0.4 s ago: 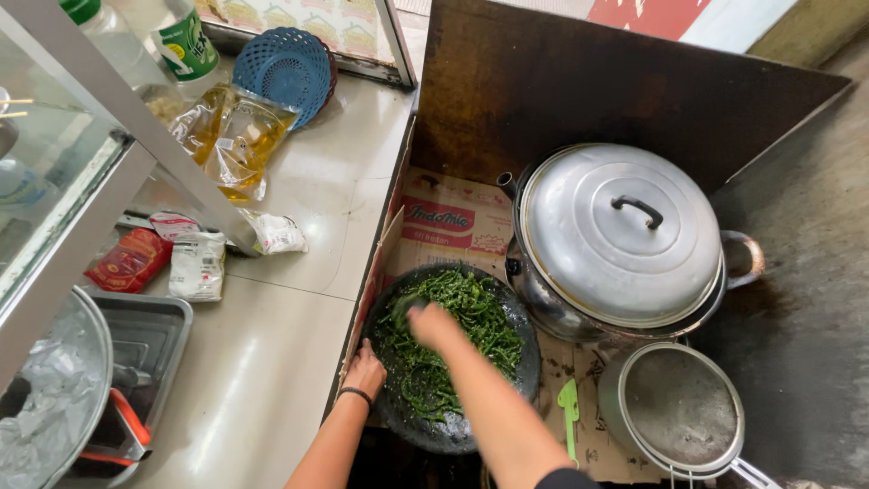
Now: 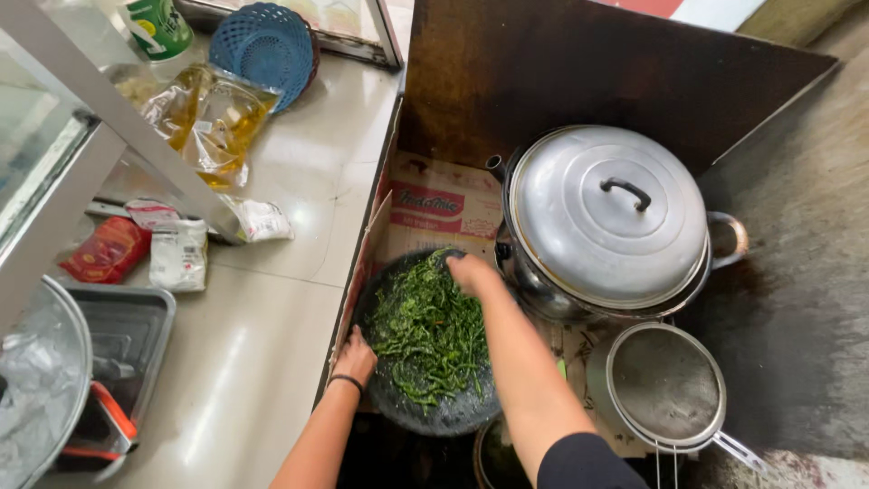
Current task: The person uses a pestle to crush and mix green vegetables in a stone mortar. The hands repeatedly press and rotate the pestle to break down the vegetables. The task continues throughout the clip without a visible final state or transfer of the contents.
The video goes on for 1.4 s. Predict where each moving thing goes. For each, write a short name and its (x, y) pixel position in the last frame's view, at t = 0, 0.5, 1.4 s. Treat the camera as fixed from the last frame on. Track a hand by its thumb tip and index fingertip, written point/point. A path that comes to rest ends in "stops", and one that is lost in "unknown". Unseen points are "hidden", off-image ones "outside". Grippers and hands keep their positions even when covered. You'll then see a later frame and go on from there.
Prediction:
dark stone pestle: (455, 261) (444, 330) (447, 360)
right hand: (448, 270)/(463, 277) (444, 335)/(461, 337) (441, 358)/(461, 354)

